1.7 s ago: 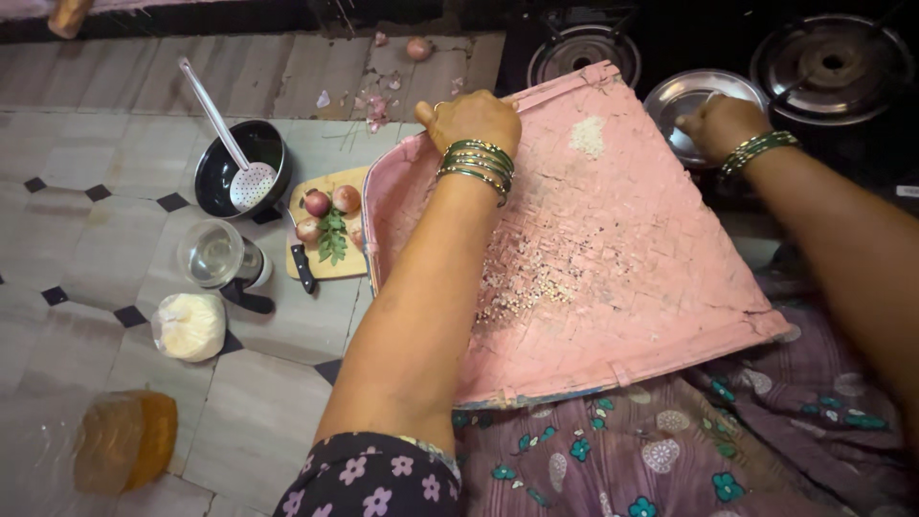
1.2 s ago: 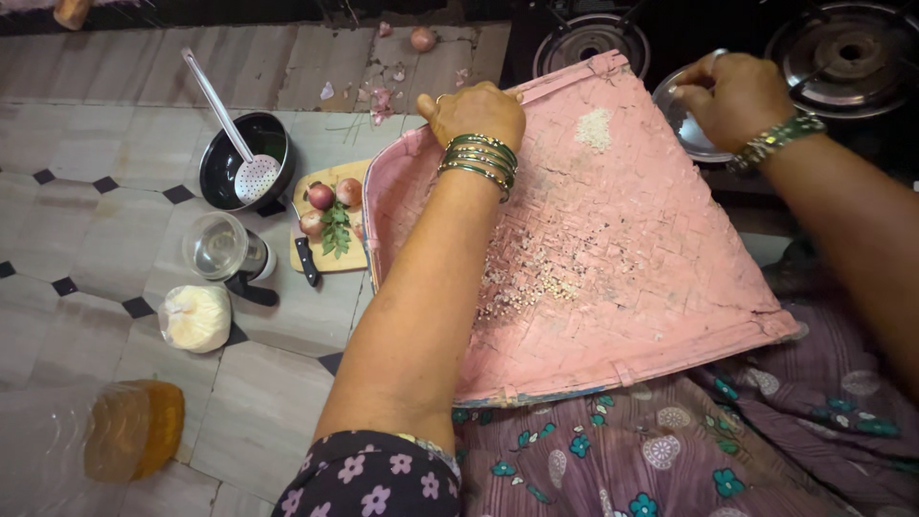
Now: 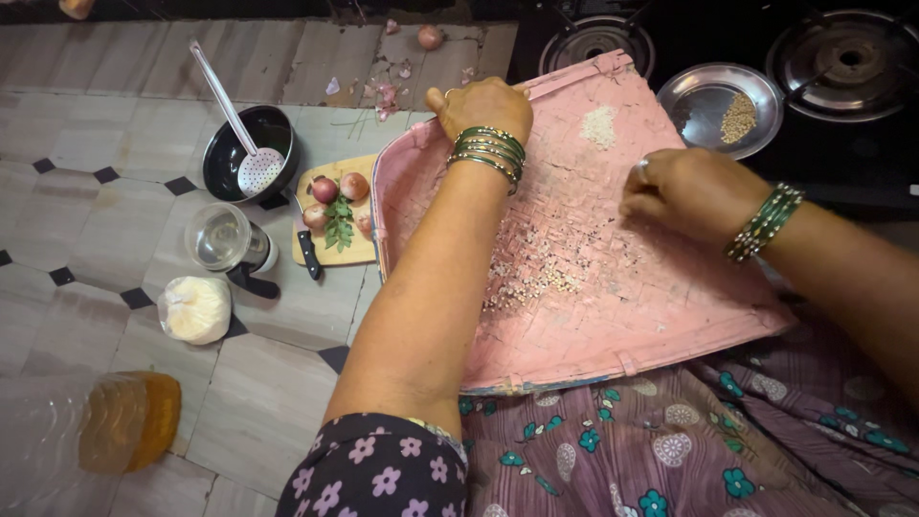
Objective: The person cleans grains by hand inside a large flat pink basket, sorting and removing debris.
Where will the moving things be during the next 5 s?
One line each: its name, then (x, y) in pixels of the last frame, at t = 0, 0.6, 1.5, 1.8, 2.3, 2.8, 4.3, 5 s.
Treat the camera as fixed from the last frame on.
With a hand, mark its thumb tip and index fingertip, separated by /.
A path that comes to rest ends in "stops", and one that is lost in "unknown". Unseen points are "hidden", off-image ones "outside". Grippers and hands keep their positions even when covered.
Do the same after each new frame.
right hand: (622, 204)/(632, 199) (613, 221)/(621, 219) (693, 111)/(703, 120) (709, 75)/(718, 73) (725, 111)/(724, 109) (718, 119)/(713, 110) (660, 106)/(662, 101) (612, 215)/(625, 212)

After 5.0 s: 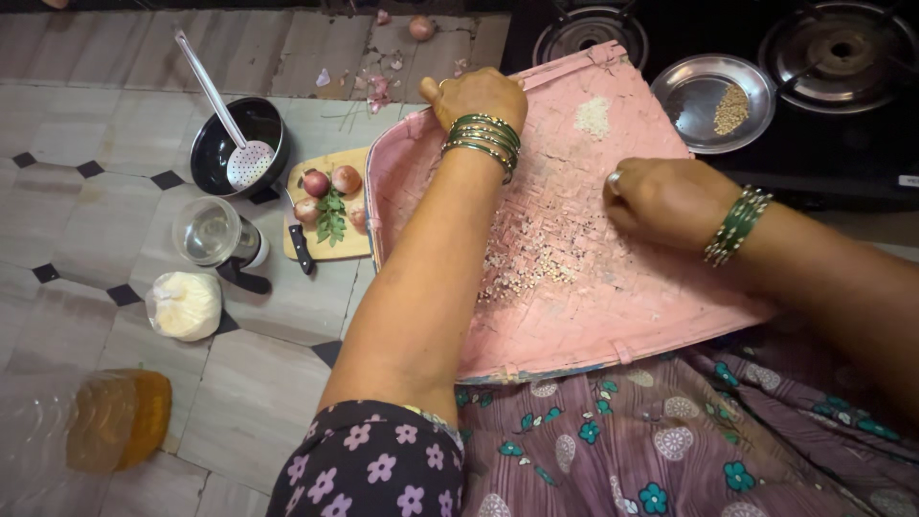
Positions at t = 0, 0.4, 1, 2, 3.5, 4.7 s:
right hand: (608, 207)/(621, 204) (603, 216)/(611, 213) (589, 216)/(597, 212) (591, 205)/(598, 202) (597, 220)/(608, 216) (681, 90)/(702, 88)

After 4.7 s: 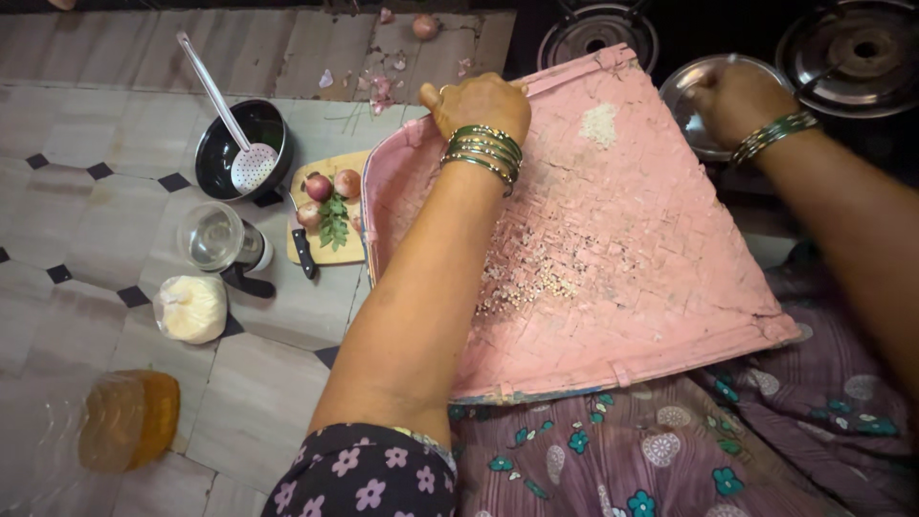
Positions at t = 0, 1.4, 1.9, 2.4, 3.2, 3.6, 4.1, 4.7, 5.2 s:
right hand: (685, 93)/(707, 91) (640, 219)/(644, 214) (611, 262)/(628, 260) (639, 244)/(658, 243) (632, 243)/(632, 234) (620, 263)/(622, 252) (650, 205)/(650, 204) (692, 112)/(712, 105) (622, 176)/(618, 167)

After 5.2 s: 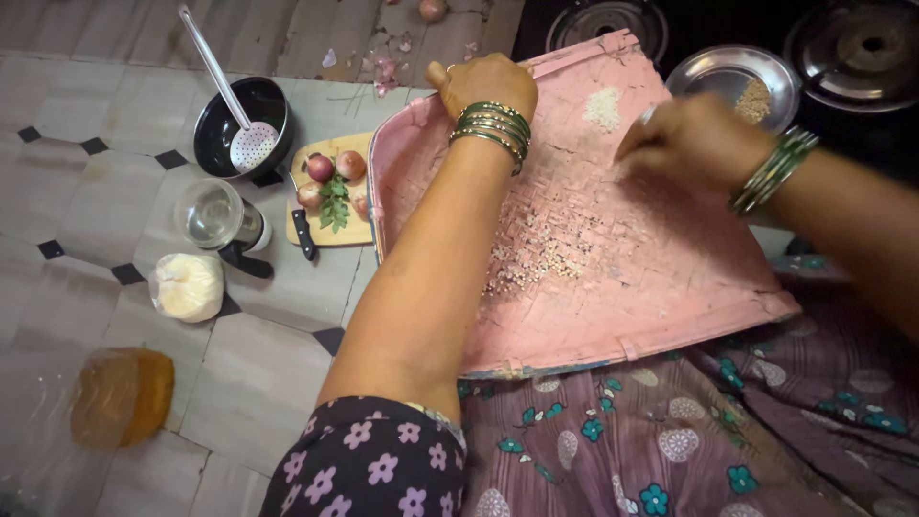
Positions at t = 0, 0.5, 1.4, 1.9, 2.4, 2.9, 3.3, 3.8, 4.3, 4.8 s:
right hand: (628, 165)/(625, 155) (594, 201)/(602, 199) (625, 237)/(623, 226) (629, 233)/(634, 230) (632, 251)/(636, 239) (634, 237)/(644, 234) (619, 244)/(624, 235) (611, 241)/(623, 239) (718, 85)/(733, 82) (688, 73)/(711, 72)

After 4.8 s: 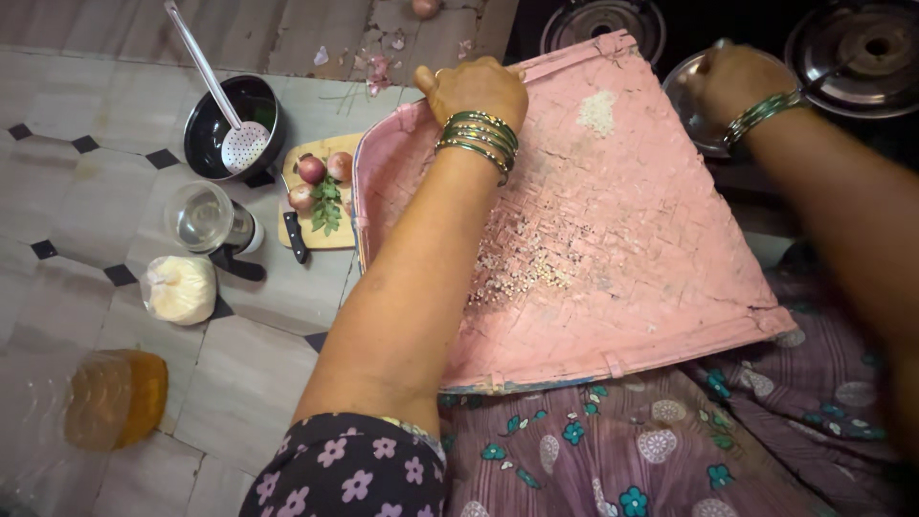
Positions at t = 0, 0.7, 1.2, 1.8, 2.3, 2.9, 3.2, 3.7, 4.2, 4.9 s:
right hand: (683, 74)/(707, 73) (618, 265)/(628, 258) (747, 99)/(762, 104) (654, 235)/(628, 186) (641, 359)/(604, 256) (620, 275)/(601, 178) (634, 287)/(617, 188) (614, 281)/(610, 181) (604, 290)/(589, 197) (608, 251)/(610, 155)

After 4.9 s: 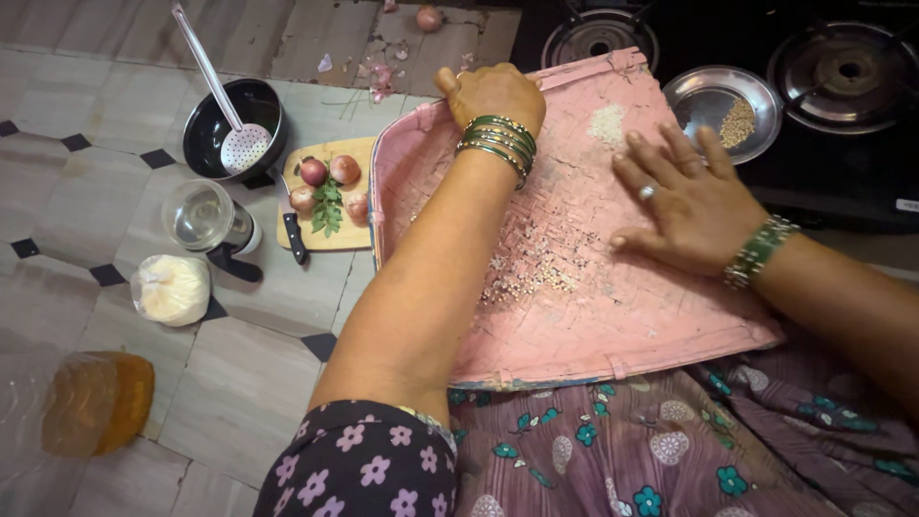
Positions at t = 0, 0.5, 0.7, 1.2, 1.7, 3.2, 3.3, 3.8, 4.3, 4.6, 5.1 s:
right hand: (611, 251)/(614, 160) (626, 246)/(613, 162) (603, 252)/(587, 168) (587, 248)/(597, 155) (628, 258)/(683, 162) (608, 280)/(633, 183) (602, 258)/(632, 166) (600, 270)/(624, 176) (615, 295)/(635, 200) (615, 224)/(639, 143) (603, 210)/(627, 129)

